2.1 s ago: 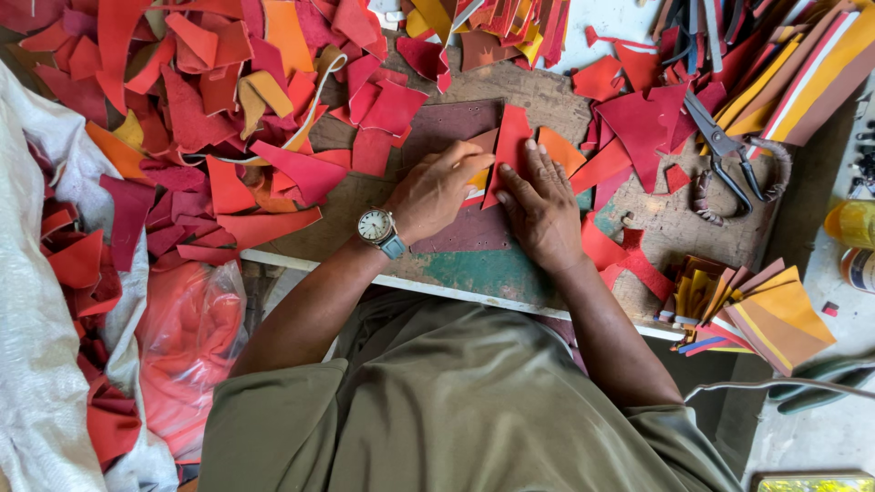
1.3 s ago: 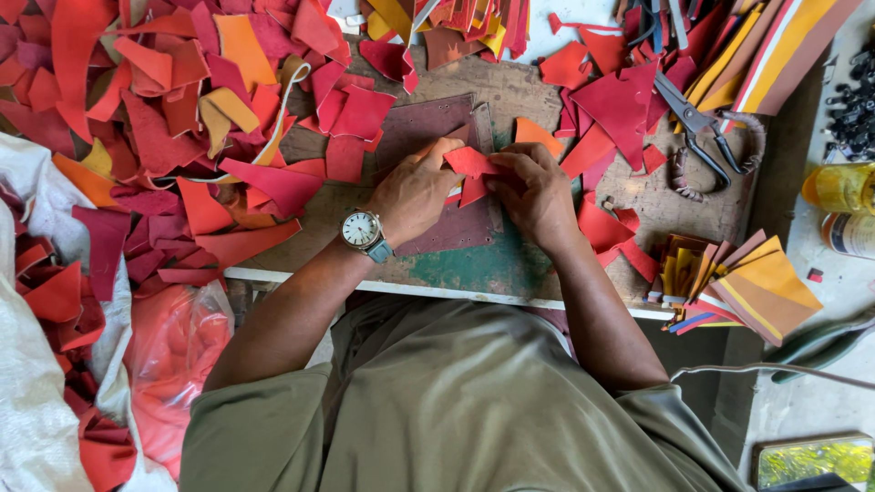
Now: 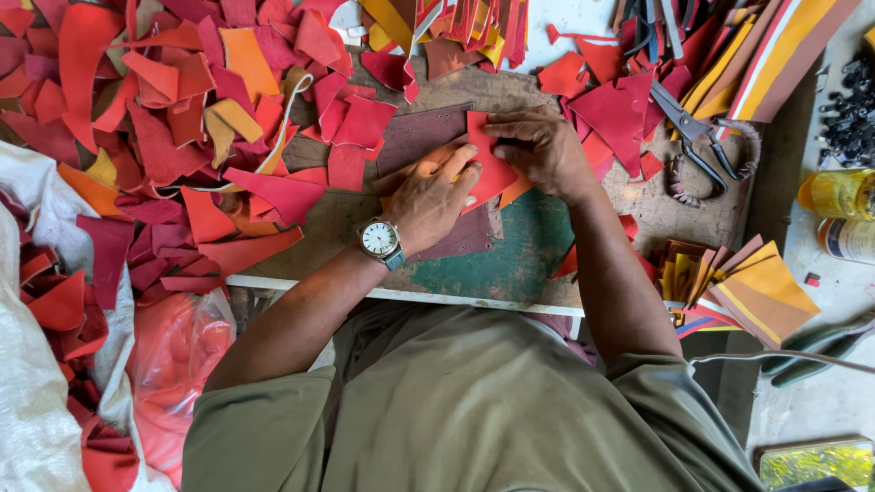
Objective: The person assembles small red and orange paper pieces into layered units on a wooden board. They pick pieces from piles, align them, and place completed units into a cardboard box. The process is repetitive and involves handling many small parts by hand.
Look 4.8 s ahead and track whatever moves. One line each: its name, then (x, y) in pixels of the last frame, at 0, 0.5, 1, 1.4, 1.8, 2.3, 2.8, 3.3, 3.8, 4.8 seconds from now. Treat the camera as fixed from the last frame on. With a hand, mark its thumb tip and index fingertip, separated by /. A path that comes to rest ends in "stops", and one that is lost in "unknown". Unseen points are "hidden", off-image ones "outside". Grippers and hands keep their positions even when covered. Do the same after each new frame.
brown, yellow, white and red striped piece: (396, 189) (394, 184) (447, 182) (476, 217) (471, 186) (506, 193) (515, 188) (513, 191) (481, 183) (559, 150)
red angular scrap: (488, 159) (485, 153) (515, 144) (514, 174) (484, 114) (519, 120) (524, 119) (520, 122) (489, 99) (616, 80)
left hand: (462, 190)/(472, 166) (456, 186)/(471, 162) (469, 154)/(461, 141) (502, 176)/(495, 163) (474, 127)/(459, 128) (355, 11)/outside (352, 2)/outside (351, 74)/(348, 54) (490, 161)/(486, 143) outside
right hand: (496, 153)/(488, 125) (511, 151)/(515, 129) (514, 137)/(516, 123) (510, 170)/(513, 152) (506, 166)/(495, 144) (526, 167)/(517, 141) (535, 164)/(526, 140) (533, 164)/(525, 139) (505, 154)/(504, 115) (593, 131)/(602, 93)

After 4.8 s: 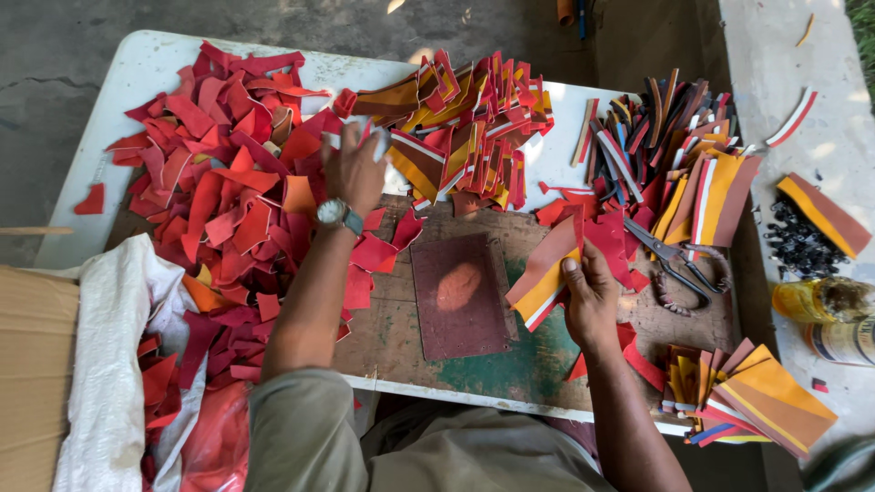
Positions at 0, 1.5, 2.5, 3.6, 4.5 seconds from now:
brown, yellow, white and red striped piece: (545, 277) (553, 280) (488, 259) (536, 254) (498, 284)
red angular scrap: (577, 227) (583, 231) hidden hidden (516, 237)
left hand: (385, 166)/(377, 139) (438, 204)/(417, 130) (424, 196)/(443, 155) (473, 205)/(490, 162) (505, 261)/(504, 256)
right hand: (568, 261)/(570, 236) (575, 266)/(578, 241) (490, 238)/(504, 206) (541, 235)/(553, 206) (511, 268)/(534, 216)

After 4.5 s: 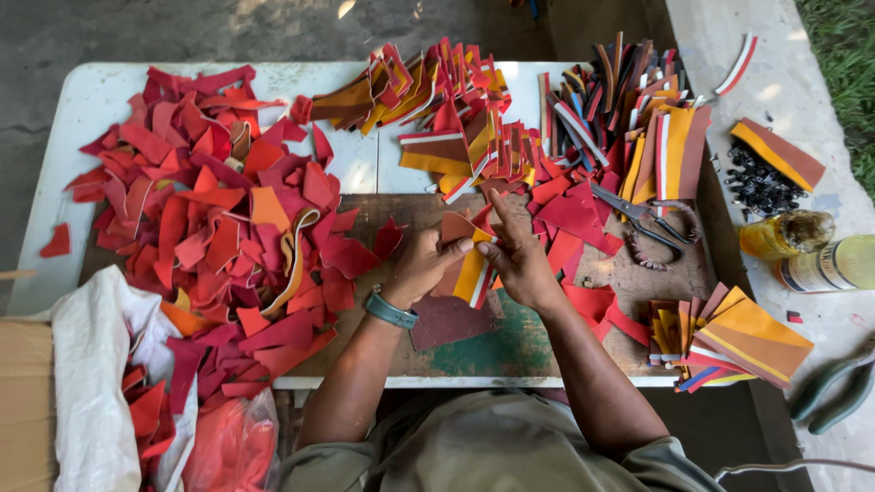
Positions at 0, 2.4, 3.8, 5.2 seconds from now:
brown, yellow, white and red striped piece: (469, 267) (468, 175) (468, 175) hidden
brown, yellow, white and red striped piece: (681, 153) (681, 153) (681, 153) (712, 113)
maroon rectangular mat: (448, 294) (448, 294) (448, 294) (457, 263)
left hand: (474, 242)/(474, 237) (452, 141)/(435, 126) (366, 256)/(362, 241) (436, 286)/(422, 243)

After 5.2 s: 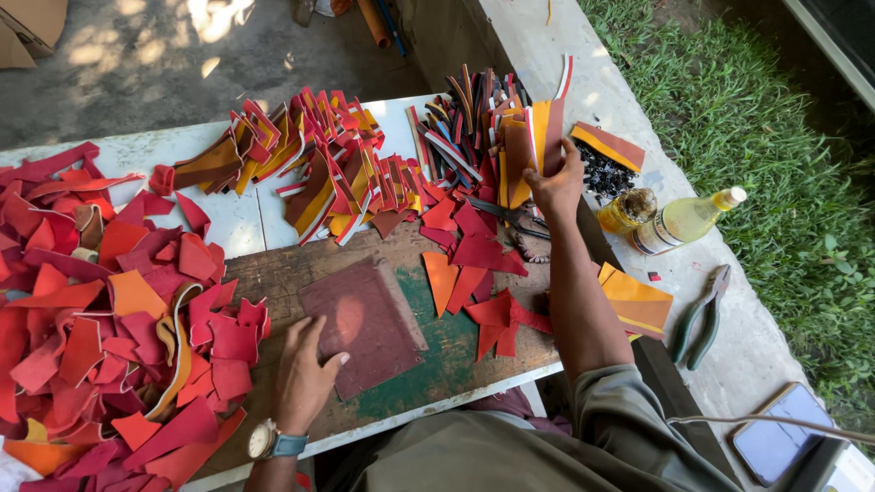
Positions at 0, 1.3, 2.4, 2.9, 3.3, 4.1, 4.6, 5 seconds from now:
brown, yellow, white and red striped piece: (545, 137) (354, 347) (356, 354) (352, 357) (352, 358) (371, 356) (373, 344) (367, 347)
maroon rectangular mat: (362, 325) (363, 347) stops
left hand: (347, 355)/(321, 316) (318, 353)/(317, 352) (329, 372)/(307, 357) (322, 376)/(298, 365) (323, 376)/(300, 368) (376, 365)/(383, 354) (393, 352)/(381, 329) (393, 353)/(378, 330)
right hand: (526, 172)/(566, 141) (417, 370)/(407, 300) (410, 359)/(405, 333) (409, 363)/(399, 334) (409, 361)/(397, 334) (430, 359)/(415, 333) (538, 273)/(542, 266) (502, 305)/(502, 298)

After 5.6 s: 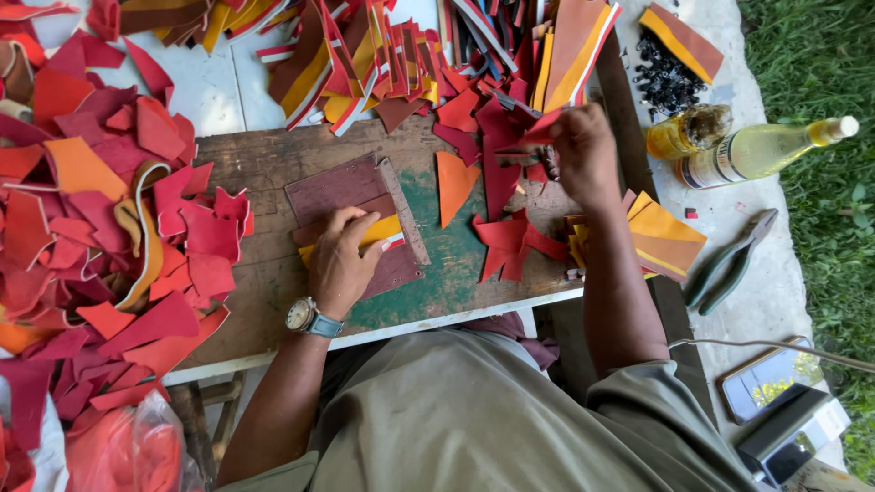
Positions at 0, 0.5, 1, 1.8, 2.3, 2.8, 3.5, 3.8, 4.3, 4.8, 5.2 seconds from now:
brown, yellow, white and red striped piece: (366, 232) (369, 231) (349, 235) (327, 244) (332, 246) (332, 246) (324, 244) (325, 243) (324, 240) (326, 240) (332, 241)
crimson pointed scrap: (150, 71) (150, 71) (150, 71) (150, 71) (120, 11) (343, 190) (391, 205) (387, 204) (384, 207) stops
long red scrap: (536, 133) (559, 135) (506, 199) stops
left hand: (384, 244)/(373, 214) (386, 245)/(374, 215) (373, 243)/(361, 213) (352, 231)/(349, 215) (114, 68)/(123, 50) (347, 239)/(330, 212) (376, 245)/(366, 219) (374, 247)/(370, 212) (367, 244)/(375, 210) (372, 253)/(369, 217) (347, 244)/(371, 217)
right hand: (555, 131)/(551, 131) (569, 126)/(564, 125) (466, 359)/(469, 349) (370, 324)/(369, 315) (422, 225)/(423, 213) (345, 175)/(339, 184) (400, 235)/(394, 206) (394, 239)/(387, 205) (405, 235)/(387, 203) (390, 251)/(366, 201) (397, 241)/(368, 203)

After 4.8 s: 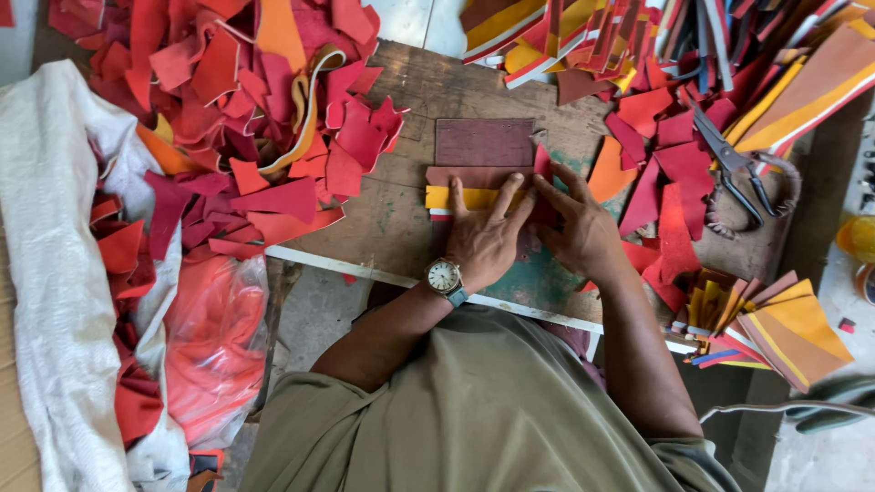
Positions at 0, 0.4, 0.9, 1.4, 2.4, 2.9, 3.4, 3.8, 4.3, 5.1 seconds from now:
brown, yellow, white and red striped piece: (472, 194) (478, 198) (483, 198) (494, 197) (537, 192) (519, 179) (467, 68) outside outside outside
crimson pointed scrap: (541, 178) (541, 184) (540, 187) (547, 179) (552, 139) (535, 129) (507, 19) outside outside hidden
left hand: (513, 226)/(526, 191) (495, 207)/(530, 192) (503, 212)/(532, 192) (514, 184)/(511, 168) (543, 164)/(529, 157) (528, 150)/(509, 138) (487, 40)/(477, 20) outside outside outside
right hand: (534, 232)/(537, 175) (545, 226)/(536, 177) (542, 225)/(538, 178) (541, 226)/(543, 188) (585, 191)/(580, 167) (568, 186)/(570, 162) (508, 117)/(521, 67) (509, 67)/outside (513, 52)/outside (544, 135)/(552, 84)

